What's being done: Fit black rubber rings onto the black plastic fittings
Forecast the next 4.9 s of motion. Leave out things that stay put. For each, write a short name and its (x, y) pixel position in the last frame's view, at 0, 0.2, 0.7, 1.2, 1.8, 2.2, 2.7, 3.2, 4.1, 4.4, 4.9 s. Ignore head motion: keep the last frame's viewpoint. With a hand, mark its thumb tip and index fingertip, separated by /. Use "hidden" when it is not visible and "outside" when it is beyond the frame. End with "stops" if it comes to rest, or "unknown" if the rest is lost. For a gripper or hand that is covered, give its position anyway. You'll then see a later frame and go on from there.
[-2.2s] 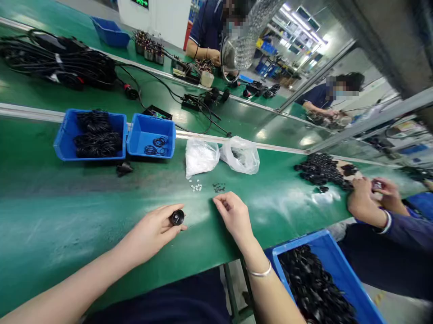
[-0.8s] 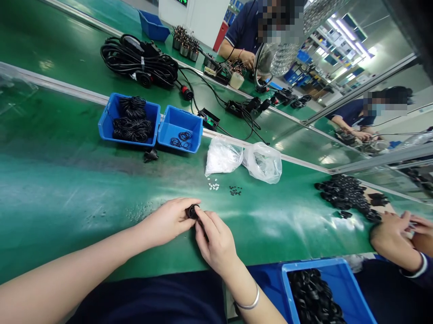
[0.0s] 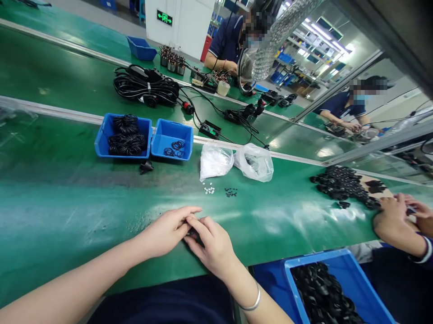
black plastic fitting: (194, 234) (199, 229) (295, 190) stops
black plastic fitting: (146, 167) (146, 167) (146, 167) (152, 176) (170, 194) (180, 204) (180, 208) (180, 208) (184, 207) (185, 210) (188, 208)
small white washer: hidden hidden hidden hidden hidden hidden hidden (215, 198) (204, 207) (188, 209) hidden
left hand: (192, 224)/(203, 212) (196, 226)/(204, 209) (155, 177)/(145, 160) (161, 176)/(156, 173) (183, 199)/(178, 185) (191, 209)/(188, 198) (191, 214)/(188, 205) (190, 215)/(189, 204) (190, 215)/(193, 204) (188, 217)/(194, 205) (186, 216)/(194, 202)
right hand: (190, 236)/(188, 217) (195, 235)/(197, 219) (251, 206)/(250, 200) (215, 192)/(214, 195) (217, 195)/(213, 194) (216, 197)/(214, 198) (217, 201)/(213, 197) (219, 201)/(216, 201) (210, 208)/(206, 209) (193, 210)/(188, 213) (191, 210)/(187, 216)

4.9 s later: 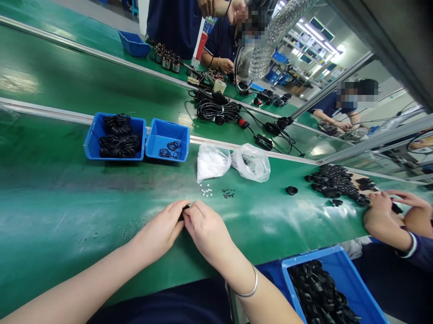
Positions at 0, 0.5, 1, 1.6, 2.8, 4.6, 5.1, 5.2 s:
left hand: (183, 220)/(191, 205) (191, 219)/(193, 209) (193, 220)/(193, 209) (191, 224)/(195, 213) (189, 223)/(195, 211) unknown
right hand: (188, 213)/(184, 220) (226, 203)/(222, 206) (237, 197)/(234, 200) (190, 215)/(187, 216) (194, 233)/(184, 213) (305, 180)/(307, 173) (304, 174)/(306, 172) (300, 177)/(302, 173)

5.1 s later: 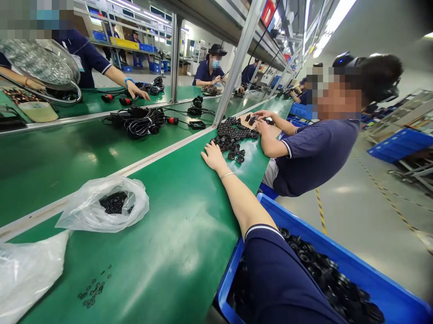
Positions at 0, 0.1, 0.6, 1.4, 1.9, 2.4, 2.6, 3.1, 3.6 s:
handful of black plastic fittings: hidden hidden hidden hidden (291, 270) (298, 297) (296, 304) (302, 315) (347, 323)
right hand: (202, 153)/(204, 148) (198, 160)/(200, 153) (266, 243)/(268, 217) (284, 270)/(284, 249) (286, 282)/(284, 257) (293, 309)/(282, 281) (289, 323)/(281, 285) (295, 318)/(292, 303) (336, 314)/(325, 296)

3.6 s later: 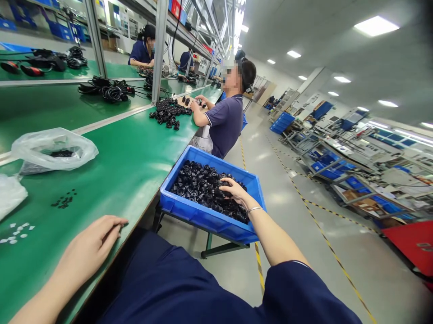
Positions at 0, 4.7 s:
handful of black plastic fittings: (225, 187) outside
left hand: (122, 229)/(126, 225) outside
right hand: (221, 185)/(219, 183) outside

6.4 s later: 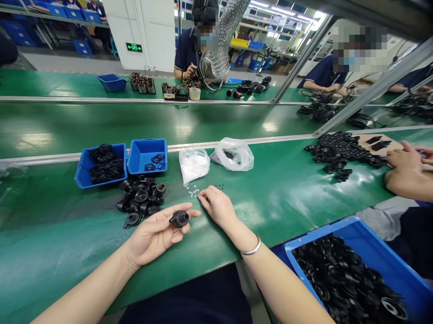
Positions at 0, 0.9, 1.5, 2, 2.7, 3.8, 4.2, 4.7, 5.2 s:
black plastic fitting: (179, 219) (188, 217) (192, 222) (190, 223) (192, 226) (201, 223) (202, 223) (206, 222) (202, 224)
small white washer: (198, 196) (197, 203) (184, 220) hidden hidden hidden hidden hidden hidden
left hand: (173, 218)/(189, 205) (185, 216)/(191, 209) (184, 227)/(191, 210) (186, 229)/(191, 210) (191, 228)/(192, 216) (185, 229)/(192, 215) (185, 228)/(192, 214) (184, 229)/(192, 213) (188, 232)/(195, 216)
right hand: (201, 196)/(199, 199) (200, 203)/(200, 207) (190, 223)/(185, 224) (189, 224)/(184, 223) (218, 195)/(216, 199) (194, 238)/(181, 220) (193, 238)/(181, 221) (195, 242)/(181, 222) (196, 240)/(184, 221)

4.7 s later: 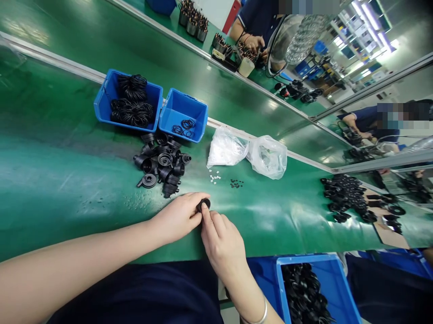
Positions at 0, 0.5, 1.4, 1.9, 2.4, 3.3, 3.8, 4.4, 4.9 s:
black plastic fitting: (204, 205) (200, 206) (316, 202) stops
black plastic fitting: hidden hidden (181, 190) (185, 202) (186, 201) (198, 206) (196, 193) (192, 189) (196, 192)
left hand: (200, 212)/(211, 199) (205, 218)/(214, 203) (177, 201)/(180, 189) (185, 209)/(188, 201) (200, 211)/(198, 198) (211, 211)/(209, 195) (197, 189)/(204, 184) (191, 184)/(202, 192) (197, 192)/(201, 180)
right hand: (204, 228)/(201, 205) (208, 227)/(206, 205) (237, 198)/(236, 192) (215, 182)/(214, 183) (215, 186)/(215, 189) (215, 189)/(213, 189) (218, 188)/(216, 192) stops

